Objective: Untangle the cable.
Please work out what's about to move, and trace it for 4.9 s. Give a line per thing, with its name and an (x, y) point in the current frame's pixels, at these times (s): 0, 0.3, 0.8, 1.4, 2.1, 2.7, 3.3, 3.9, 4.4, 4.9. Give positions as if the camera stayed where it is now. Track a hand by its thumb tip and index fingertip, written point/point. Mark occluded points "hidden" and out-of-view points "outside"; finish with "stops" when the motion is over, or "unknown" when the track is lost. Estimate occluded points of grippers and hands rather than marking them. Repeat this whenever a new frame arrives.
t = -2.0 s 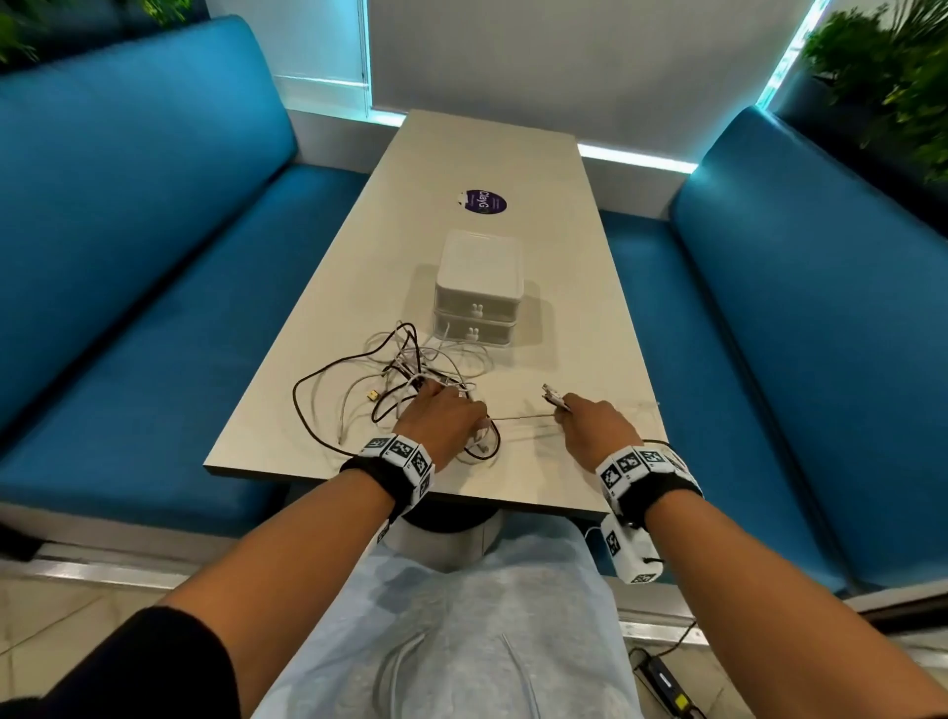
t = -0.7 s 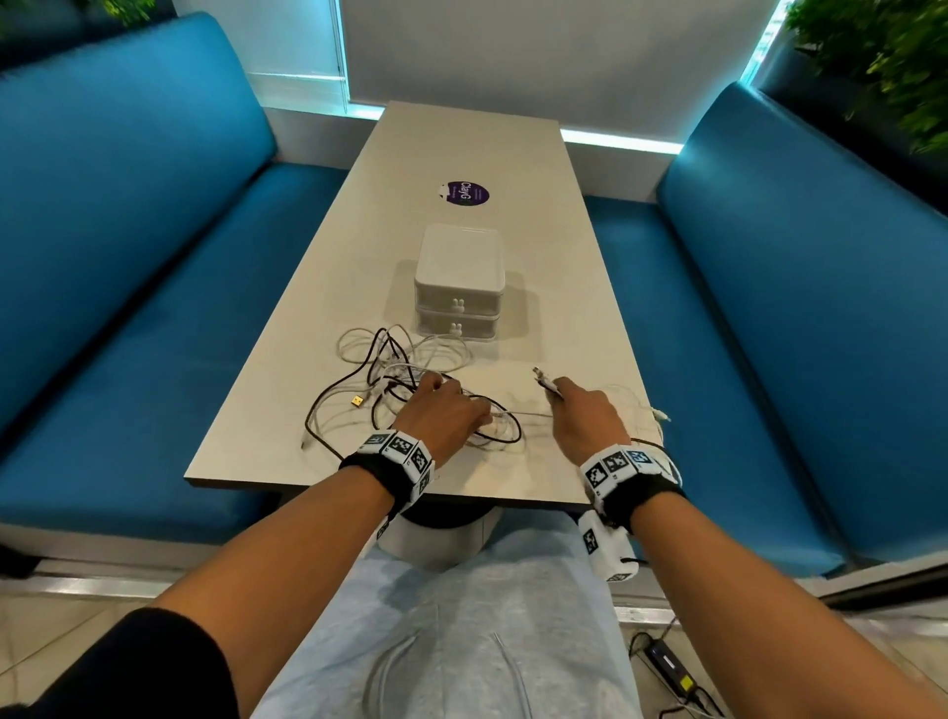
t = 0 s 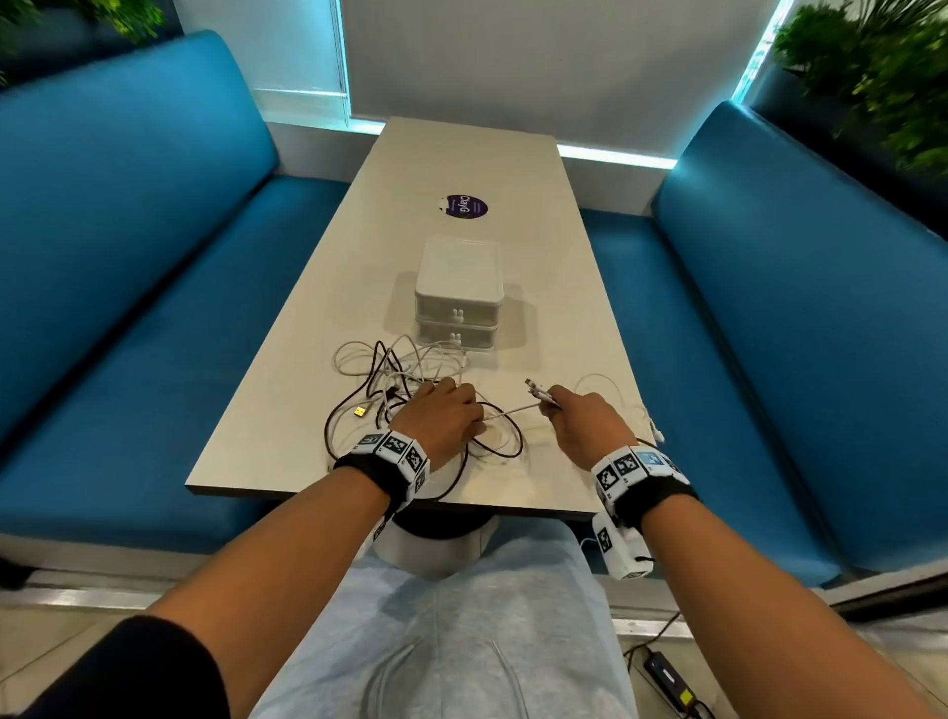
tangle of black and white cables: (397, 388) (396, 385) (397, 388) (399, 389) (384, 388) (392, 390) (392, 388) (398, 391) (422, 396) (427, 400)
bunch of mostly white USB cables: (544, 394) (579, 398) (524, 389) (510, 410) (582, 389) (523, 386) (515, 393) (536, 402) (553, 400) (550, 397)
left hand: (483, 421)/(473, 419) (477, 420)/(467, 418) (480, 423)/(468, 427) (484, 423)/(469, 425) (463, 405)/(451, 410) (476, 422)/(465, 429) (473, 417)/(467, 411) (472, 417)/(484, 400) (462, 416)/(480, 384) (468, 395)/(463, 385)
right hand: (547, 405)/(550, 409) (583, 406)/(588, 417) (526, 404)/(536, 361) (509, 420)/(507, 428) (586, 399)/(581, 410) (526, 400)/(518, 368) (515, 401)/(519, 404) (538, 408)/(543, 417) (552, 407)/(561, 420) (554, 406)/(563, 415)

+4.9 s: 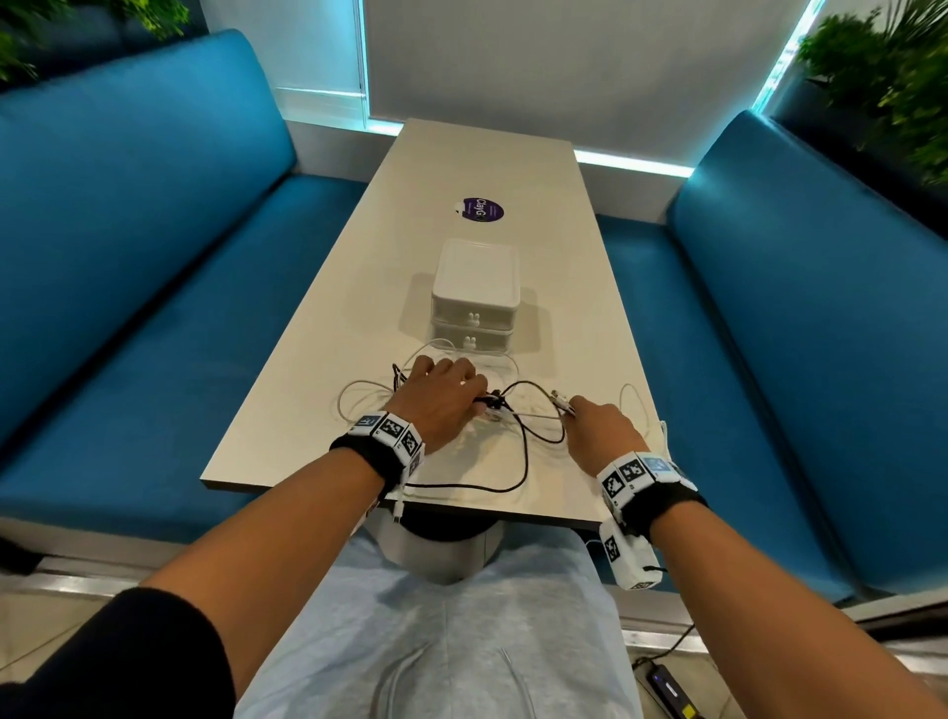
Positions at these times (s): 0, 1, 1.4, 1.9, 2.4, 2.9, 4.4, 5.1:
tangle of black and white cables: (441, 403) (445, 401) (442, 399) (449, 403) (450, 403) (448, 402) (429, 396) (417, 395)
bunch of mostly white USB cables: (564, 405) (571, 408) (580, 404) (559, 399) (552, 419) (551, 426) (552, 418) (576, 415)
left hand: (483, 400)/(478, 389) (491, 412)/(491, 404) (456, 403)/(488, 392) (482, 407)/(486, 388) (498, 403)/(491, 409) (475, 390)/(489, 391) (503, 413)/(524, 396) (510, 426)/(503, 422)
right hand: (569, 413)/(577, 423) (569, 420)/(571, 430) (582, 413)/(581, 423) (554, 412)/(563, 417) (542, 430)/(552, 435) (538, 435)/(550, 443) (540, 429)/(550, 440) (578, 425)/(583, 428)

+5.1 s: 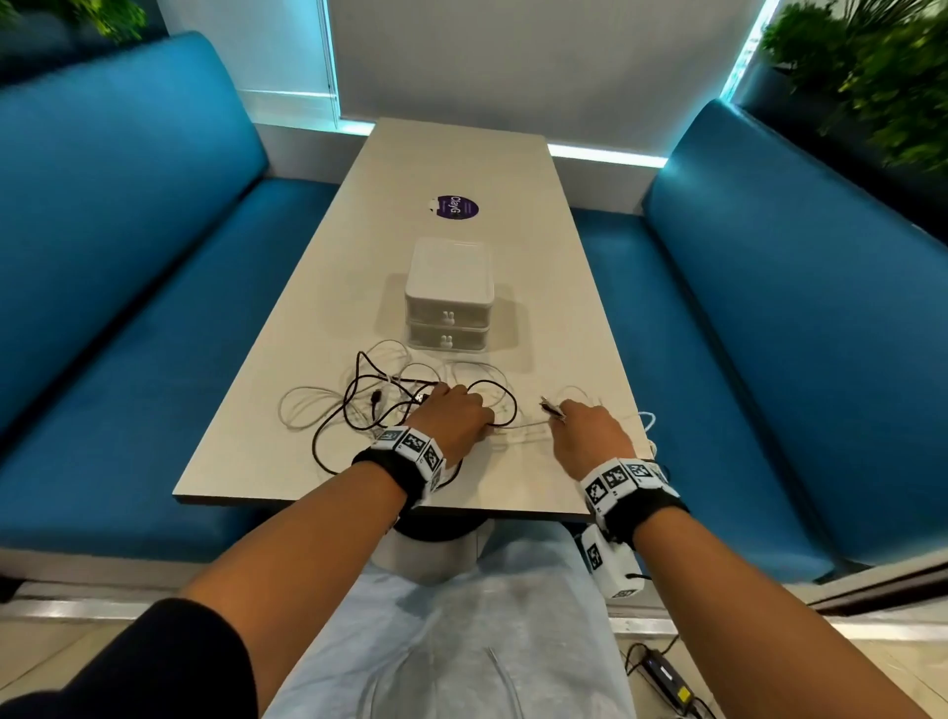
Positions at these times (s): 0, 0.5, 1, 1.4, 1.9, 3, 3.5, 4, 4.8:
tangle of black and white cables: (394, 397) (395, 397) (386, 398) (377, 396) (415, 412) (397, 394) (392, 406) (403, 398) (423, 391)
bunch of mostly white USB cables: (554, 409) (535, 417) (555, 421) (599, 401) (541, 406) (488, 423) (481, 428) (477, 420) (488, 426)
left hand: (489, 423)/(483, 420) (485, 423)/(482, 428) (471, 418)/(460, 419) (458, 409)/(473, 387) (432, 377)/(451, 380) (430, 446)/(396, 429) (334, 481)/(335, 451) (410, 471)/(410, 441) (445, 415)/(433, 424)
right hand: (556, 419)/(562, 422) (529, 424)/(533, 406) (551, 429)/(563, 431) (601, 414)/(606, 413) (540, 417)/(547, 421) (493, 439)/(487, 449) (484, 445)/(479, 455) (477, 433)/(469, 444) (455, 445)/(484, 464)

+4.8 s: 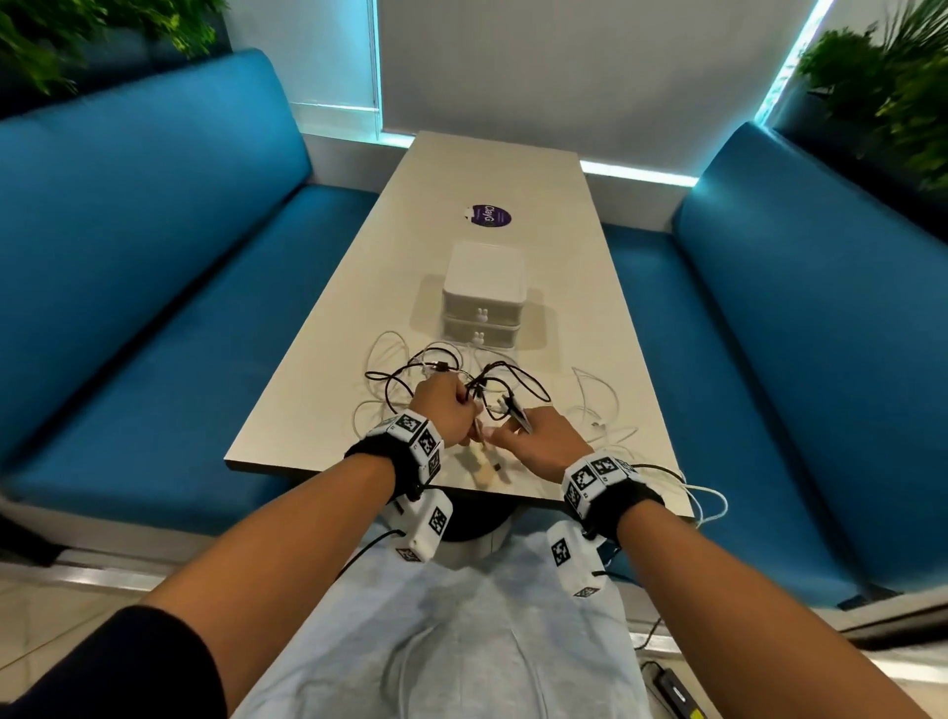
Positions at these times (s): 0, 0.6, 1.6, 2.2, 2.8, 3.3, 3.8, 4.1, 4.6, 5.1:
bunch of mostly white USB cables: (517, 414) (560, 413) (577, 386) (533, 392) (568, 396) (526, 411) (573, 407) (537, 407) (600, 424) (533, 421)
left hand: (476, 403)/(464, 411) (410, 413)/(410, 401) (511, 412)/(489, 429) (517, 421)/(512, 433) (501, 428)/(486, 432) (517, 434)/(505, 438) (508, 423)/(495, 425) (508, 407)/(507, 408) (494, 419)/(485, 424) (512, 426)/(502, 427)
right hand: (486, 429)/(512, 450) (538, 434)/(555, 444) (564, 397)/(558, 411) (519, 400)/(519, 420) (561, 405)/(559, 424) (519, 416)/(525, 440) (573, 418)/(576, 431) (527, 409)/(521, 424) (602, 433)/(607, 445) (538, 430)/(532, 431)

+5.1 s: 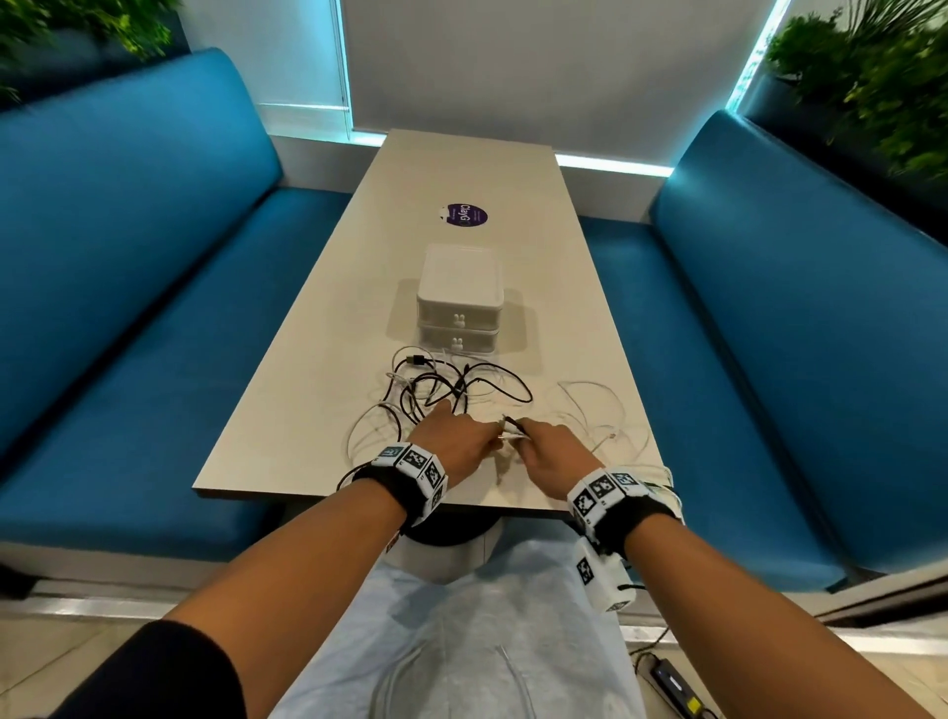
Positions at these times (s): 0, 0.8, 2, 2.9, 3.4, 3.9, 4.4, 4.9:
tangle of black and white cables: (437, 387) (425, 391) (416, 395) (427, 394) (432, 400) (419, 399) (414, 396) (432, 413)
bunch of mostly white USB cables: (515, 428) (576, 408) (497, 438) (555, 413) (526, 392) (497, 365) (509, 366) (550, 369)
left hand: (495, 435)/(485, 436) (472, 432)/(459, 444) (478, 441)/(471, 451) (420, 391)/(424, 382) (425, 407)/(421, 409) (450, 373)/(446, 374) (496, 404)/(488, 405) (431, 419)/(432, 404)
right hand: (521, 438)/(515, 439) (579, 417)/(583, 421) (498, 448)/(503, 455) (561, 420)/(568, 430) (530, 404)/(522, 414) (498, 375)/(487, 387) (504, 378)/(499, 400) (546, 380)/(537, 394)

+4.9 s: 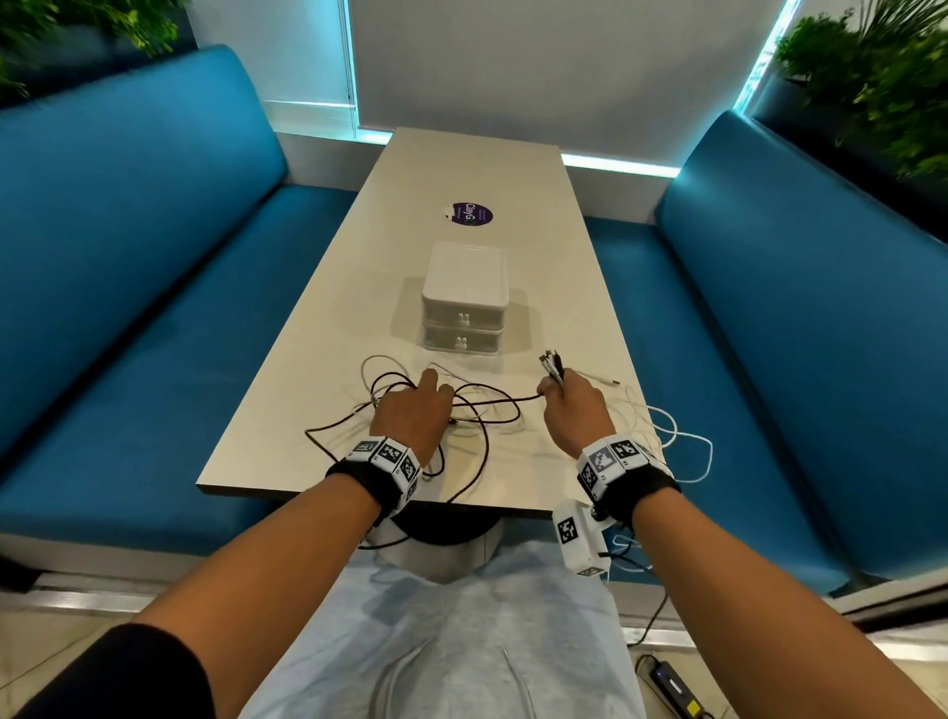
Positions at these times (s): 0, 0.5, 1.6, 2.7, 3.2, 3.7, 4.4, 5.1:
tangle of black and white cables: (436, 412) (444, 413) (433, 391) (427, 394) (419, 394) (436, 393) stops
bunch of mostly white USB cables: (554, 369) (551, 376) (545, 379) (588, 398) (511, 400) (574, 421) (509, 414) (584, 413)
left hand: (434, 418)/(436, 403) (494, 478)/(482, 440) (472, 437)/(492, 382) (476, 438)/(474, 440) (469, 444)/(473, 440) (469, 428)/(464, 432) (490, 419)/(481, 425) (453, 408)/(449, 413)
right hand: (550, 380)/(541, 394) (549, 389)/(545, 401) (543, 391)/(540, 404) (588, 411)/(588, 422) (506, 412)/(506, 430) (579, 432)/(587, 437) (502, 425)/(503, 424) (581, 419)/(586, 432)

